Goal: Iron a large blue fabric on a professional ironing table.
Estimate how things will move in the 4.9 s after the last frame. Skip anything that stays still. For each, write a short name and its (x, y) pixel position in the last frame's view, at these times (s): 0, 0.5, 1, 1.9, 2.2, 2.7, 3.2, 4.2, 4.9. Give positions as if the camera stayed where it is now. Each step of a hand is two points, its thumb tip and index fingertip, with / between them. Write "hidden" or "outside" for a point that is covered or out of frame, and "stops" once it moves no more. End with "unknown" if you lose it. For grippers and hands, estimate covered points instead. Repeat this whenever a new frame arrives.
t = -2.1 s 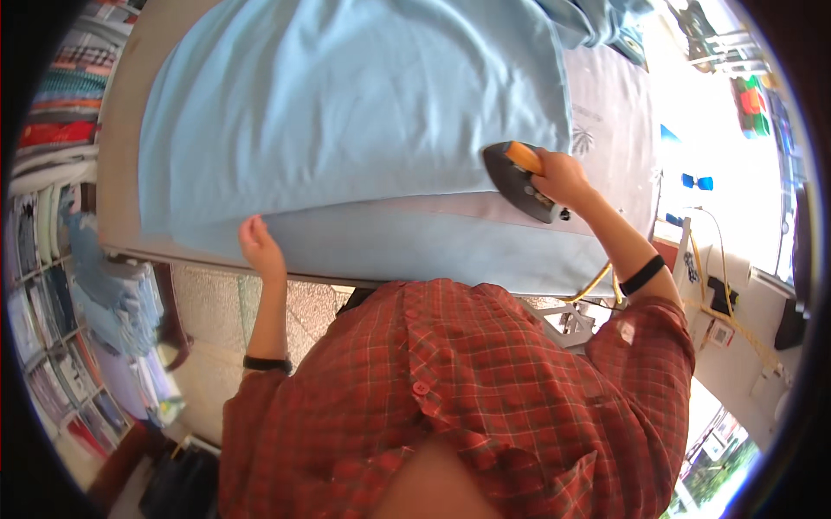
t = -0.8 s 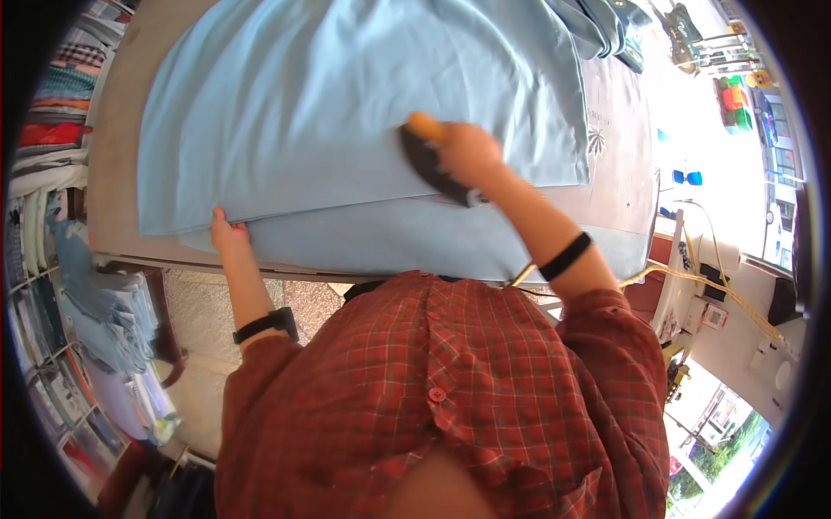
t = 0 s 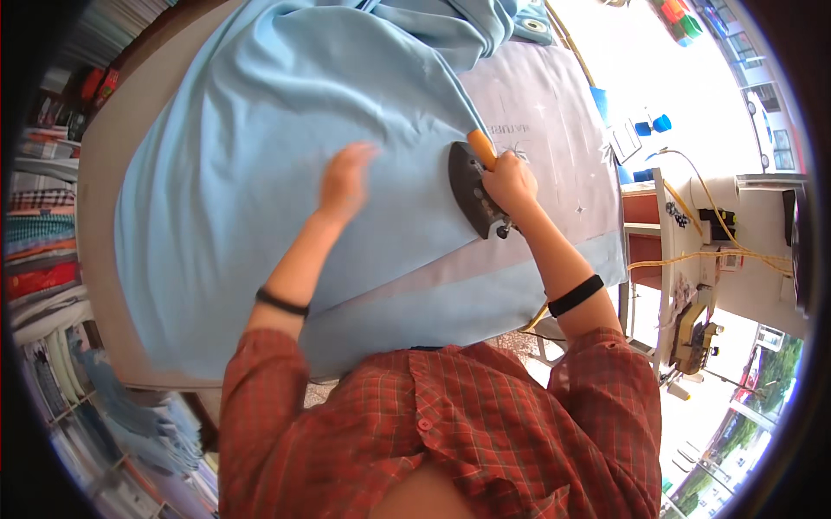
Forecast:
steam iron with orange handle: (478, 186) (463, 128) (461, 192) (355, 160) (328, 286) (480, 205) (401, 250) (572, 201) (570, 206)
large light blue fabric: (299, 175) (320, 149) (313, 165) (296, 197) (296, 197) (296, 197) (296, 197) (305, 170) (310, 219)
left hand: (355, 169)/(365, 155) (430, 110)/(443, 90) (344, 167)/(333, 140) (235, 242)/(216, 226) (240, 242)/(220, 227) (280, 261)/(260, 240) (296, 279)/(280, 255) (273, 328)/(271, 305) (263, 399)/(267, 390)
right hand: (494, 176)/(505, 171) (475, 121)/(478, 124) (472, 183)/(472, 177) (366, 148)/(366, 147) (332, 292)/(329, 277) (491, 195)/(498, 189) (417, 247)/(422, 227) (537, 187)/(553, 175) (489, 340)/(491, 338)

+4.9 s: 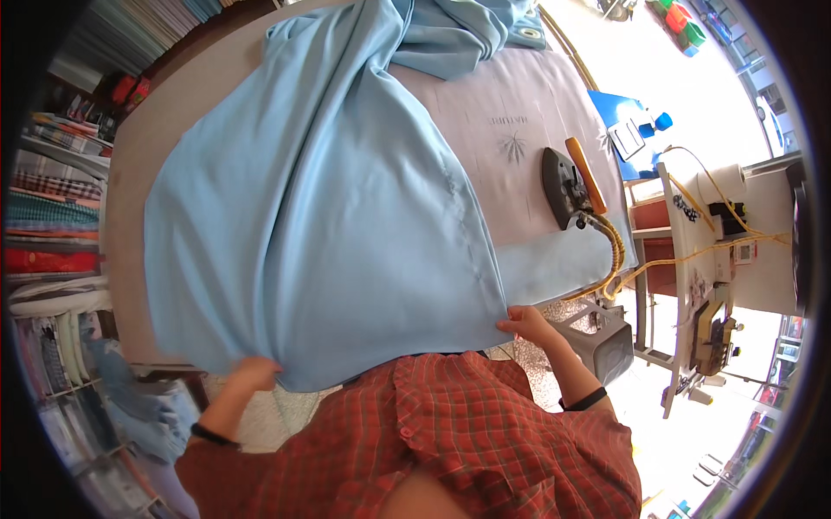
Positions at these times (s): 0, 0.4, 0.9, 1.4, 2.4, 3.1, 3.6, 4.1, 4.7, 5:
steam iron with orange handle: (569, 186) (569, 186) (569, 186) (569, 186) (590, 208) (533, 157) (525, 208) (458, 268) (406, 149) (373, 225)
large light blue fabric: (331, 214) (337, 213) (369, 192) (425, 190) (365, 199) stops
left hand: (269, 378)/(274, 371) (406, 143)/(420, 136) (427, 75)/(426, 76) (497, 43)/(498, 39) (513, 202)/(523, 177) (523, 132)/(523, 111) (477, 292)/(484, 262) (288, 281)/(268, 264) (287, 284)/(265, 269) (284, 285)/(264, 269)
right hand: (499, 324)/(502, 323) (505, 357)/(511, 351) (505, 368)/(510, 364) (542, 345)/(546, 342) (599, 218)/(612, 201) (549, 148)/(550, 150) (540, 202)/(541, 199) (468, 271)/(470, 256) (411, 133)/(414, 134) (381, 216)/(382, 204)

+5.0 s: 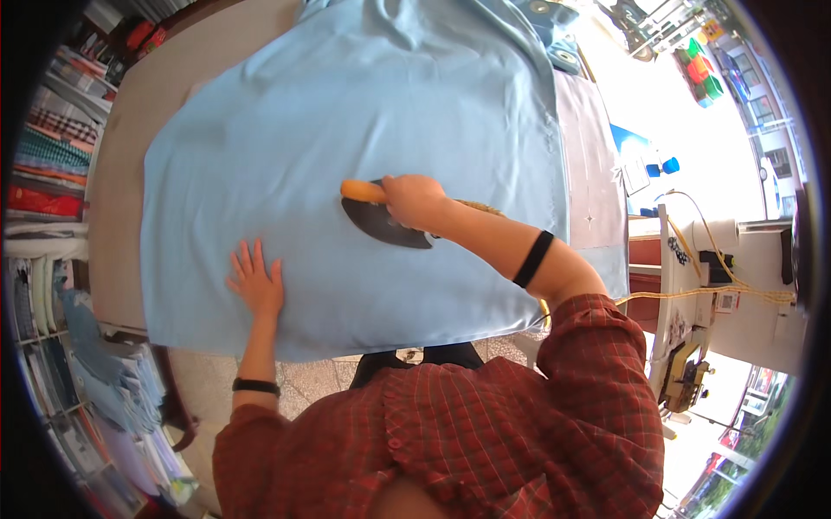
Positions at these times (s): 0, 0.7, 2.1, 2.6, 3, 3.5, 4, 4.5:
steam iron with orange handle: (384, 214) (548, 199) (597, 236) (597, 236) (597, 236) (597, 237) (555, 190) (448, 252)
large light blue fabric: (364, 169) (364, 169) (359, 209) (396, 170) (389, 158) (423, 167) (389, 190) (354, 220)
left hand: (276, 262)/(256, 242) (268, 264)/(251, 244) (270, 262)/(252, 243) (292, 216)/(276, 203) (365, 217)/(350, 190) (247, 318)/(230, 313) (261, 340)/(270, 334) (269, 347)/(274, 345)
right hand: (395, 206)/(397, 194) (569, 191)/(568, 191) (550, 269)/(562, 262) (610, 95)/(617, 91) (615, 118)/(628, 114) (606, 223)/(612, 220) (577, 187)/(577, 177) (476, 245)/(468, 236)

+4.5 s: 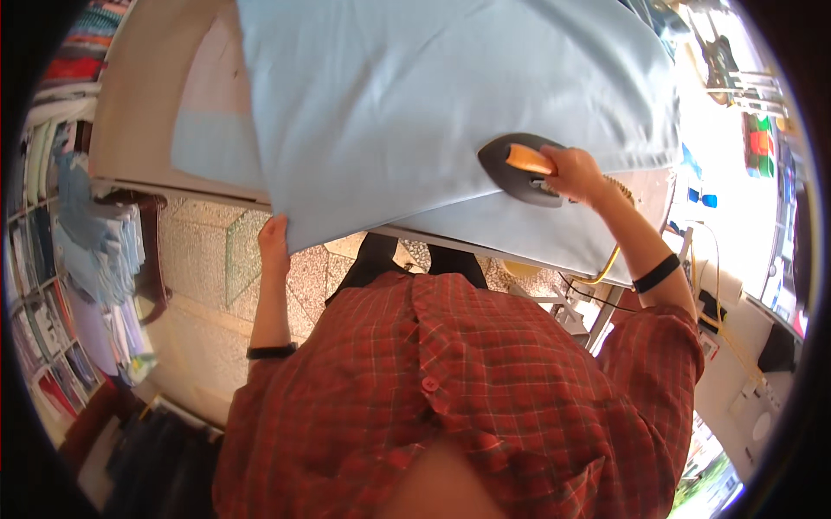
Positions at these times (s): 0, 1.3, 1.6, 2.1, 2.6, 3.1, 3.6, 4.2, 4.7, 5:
steam iron with orange handle: (525, 167) (594, 128) (530, 72) (384, 102) (342, 52) (283, 59) (349, 215) (385, 124) (519, 147) (601, 157)
large light blue fabric: (422, 104) (441, 75) (427, 60) (428, 56) (420, 30) (406, 39) (419, 81) stops
left hand: (282, 215)/(287, 215) (271, 205)/(276, 207) (231, 95)/(235, 99) outside/(261, 7) outside/(263, 1) outside (279, 24)/(272, 7) (319, 104)/(319, 73) (309, 101)/(307, 69) (308, 101)/(308, 69)
right hand: (551, 173)/(546, 161) (606, 127)/(607, 127) (550, 67)/(556, 65) (398, 106)/(400, 96) (363, 39)/(372, 36) (290, 49)/(295, 41) (367, 212)/(365, 193) (399, 121)/(404, 111) (547, 147)/(551, 143) (618, 158)/(621, 162)

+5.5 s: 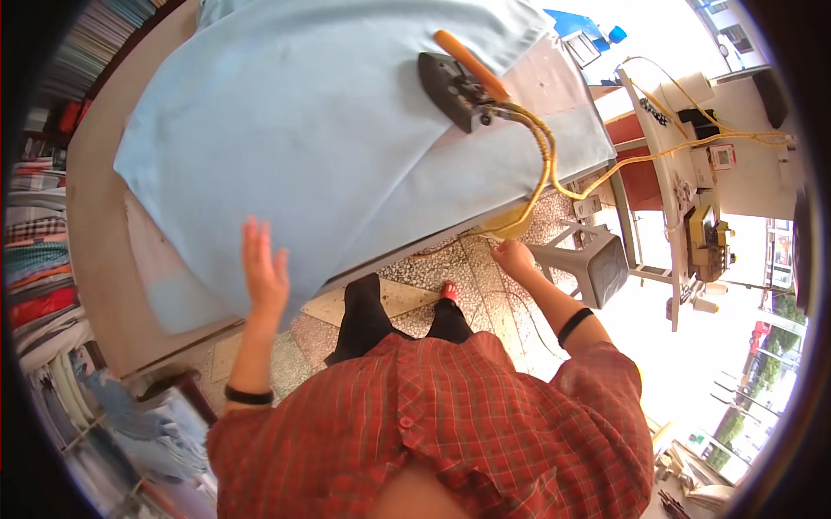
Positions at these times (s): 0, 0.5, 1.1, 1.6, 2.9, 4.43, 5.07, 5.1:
steam iron with orange handle: (458, 86) (458, 86) (458, 86) (458, 86) (455, 86) (509, 104) stops
large light blue fabric: (299, 130) (299, 130) (299, 130) (299, 130) (299, 130) (332, 95) (322, 92) (324, 86)
yellow steam hose: (530, 208) (514, 225) (657, 245) (643, 226) (585, 67) stops
left hand: (285, 251)/(267, 225) (497, 353)/(504, 335) (671, 509)/(696, 483) (663, 518)/(685, 508) (384, 200)/(389, 163) (372, 193)/(367, 178) (418, 129)/(413, 109) (414, 134)/(407, 117)
right hand: (492, 246)/(502, 243) (491, 245)/(491, 249) (665, 217)/(645, 213) (619, 205)/(614, 205) (445, 68)/(456, 57) (499, 123)/(490, 97) outside outside

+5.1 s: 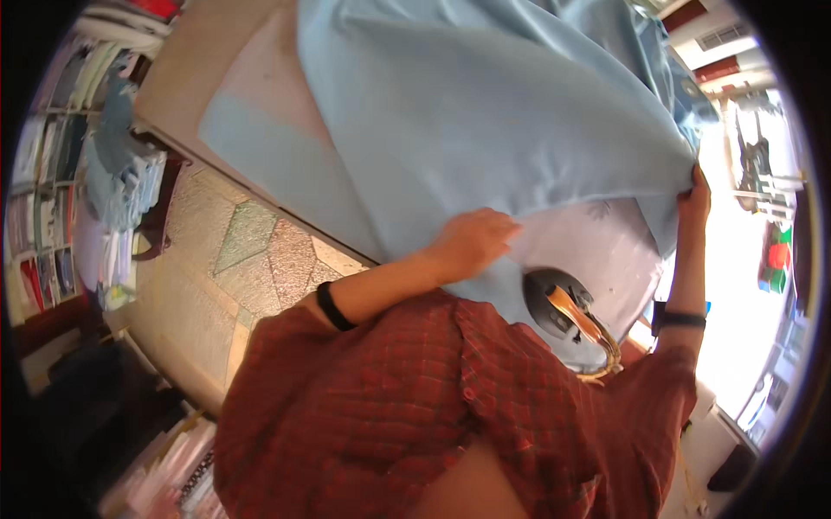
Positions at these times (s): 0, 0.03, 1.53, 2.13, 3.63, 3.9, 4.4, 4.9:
steam iron with orange handle: (561, 306) (561, 306) (504, 247) (587, 188) (364, 229) (445, 228) (610, 285) (459, 250)
large light blue fabric: (487, 117) (497, 115) (516, 122) (516, 123) (452, 158) (441, 155) (452, 160) (458, 163)
left hand: (500, 241)/(513, 227) (494, 239)/(504, 225) (412, 103)/(399, 110) (412, 101)/(399, 109) (271, 199)/(282, 201) (282, 205)/(288, 210) (249, 198)/(252, 201) (190, 170)/(188, 173)
right hand: (693, 166)/(687, 161) (704, 167)/(698, 162) (514, 251)/(524, 245) (603, 183)/(605, 185) (366, 238)/(369, 229) (462, 232)/(470, 223) (628, 283)/(635, 282) (472, 260)/(480, 250)

